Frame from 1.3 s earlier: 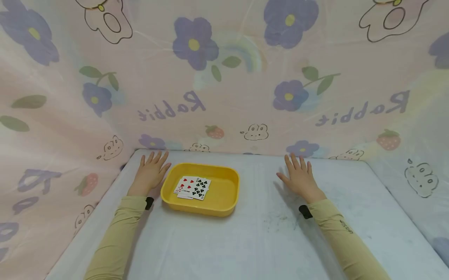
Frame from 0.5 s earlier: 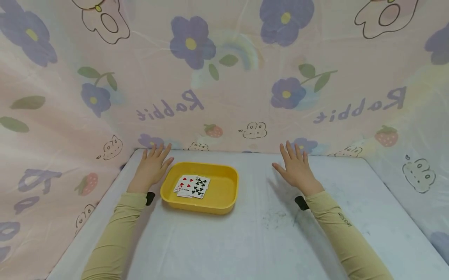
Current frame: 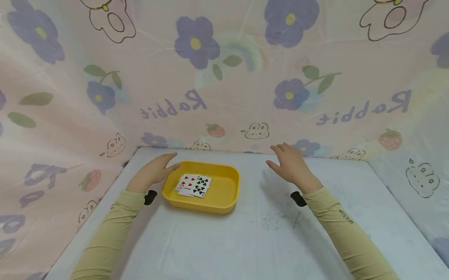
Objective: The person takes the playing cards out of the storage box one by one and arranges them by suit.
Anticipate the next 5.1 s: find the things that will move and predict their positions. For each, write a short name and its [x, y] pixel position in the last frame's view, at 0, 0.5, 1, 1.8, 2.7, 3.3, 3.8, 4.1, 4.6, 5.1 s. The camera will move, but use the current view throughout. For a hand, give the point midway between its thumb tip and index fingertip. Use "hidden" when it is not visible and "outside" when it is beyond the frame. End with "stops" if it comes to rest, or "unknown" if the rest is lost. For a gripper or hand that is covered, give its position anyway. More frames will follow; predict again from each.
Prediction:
ten of clubs card: [201, 186] [201, 186] [201, 186] [201, 186] [195, 193] [193, 190] [210, 179] [227, 167] [258, 164] [258, 173]
left hand: [179, 159] [177, 162] [174, 170] stops
right hand: [272, 155] [254, 156] [237, 160] [221, 173] [204, 179] [200, 186] [217, 172] [235, 159] [267, 159] [267, 167]

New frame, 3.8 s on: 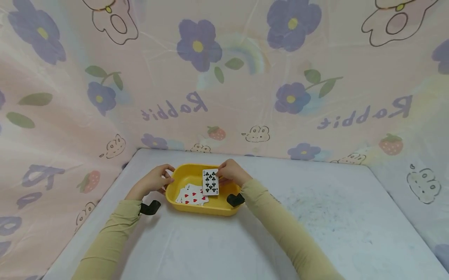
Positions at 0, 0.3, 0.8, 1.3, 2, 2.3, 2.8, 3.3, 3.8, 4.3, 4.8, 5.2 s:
ten of clubs card: [210, 182] [228, 170] [259, 167] [258, 176] [255, 178] stops
ace of spades card: hidden hidden hidden hidden hidden hidden hidden hidden [196, 185] [195, 182] [208, 179] [231, 170]
right hand: [217, 174] [236, 162] [268, 162] [268, 171] [271, 170] [259, 155] [218, 162] [206, 173] [202, 183] [204, 183] [220, 173] [242, 163]

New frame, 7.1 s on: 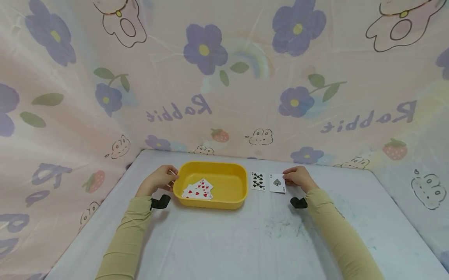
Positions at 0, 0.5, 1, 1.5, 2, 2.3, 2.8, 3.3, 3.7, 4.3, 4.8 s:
six of hearts card: [196, 193] [196, 193] [196, 193] [196, 193] [196, 193] [196, 193] [195, 191] [204, 189] [214, 181] [221, 169] [262, 168]
right hand: [286, 176] [288, 175] [269, 157] [221, 162] [212, 171] [206, 174] [201, 186] [212, 185] [224, 180] [232, 169] [274, 171]

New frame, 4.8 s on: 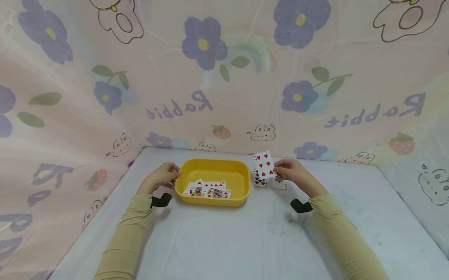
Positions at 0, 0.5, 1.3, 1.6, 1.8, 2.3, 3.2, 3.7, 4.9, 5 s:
six of hearts card: [265, 165] [296, 176] [299, 180] [299, 181] stops
right hand: [277, 168] [307, 181] [311, 185] [312, 185] [312, 185] [313, 186] [242, 162] [215, 174] [218, 192] [218, 191]

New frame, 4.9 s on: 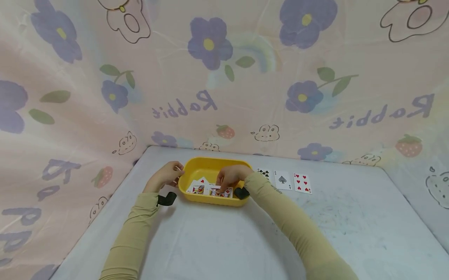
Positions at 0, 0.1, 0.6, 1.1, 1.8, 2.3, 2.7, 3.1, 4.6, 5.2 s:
diamond face card: [220, 192] [221, 192] [223, 177] [231, 172] [259, 167] [288, 177] [314, 181] [325, 183] [322, 186] [322, 186]
right hand: [221, 191] [222, 190] [230, 178] [233, 171] [266, 165] [298, 176] [323, 181] [335, 184] unknown

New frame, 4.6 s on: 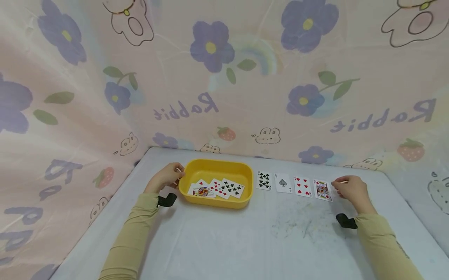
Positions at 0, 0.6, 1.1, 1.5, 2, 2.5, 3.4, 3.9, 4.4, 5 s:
nine of clubs card: [232, 188] [232, 188] [232, 188] [232, 188] [230, 191] [229, 195] [231, 183] [246, 174] [266, 185] [269, 203]

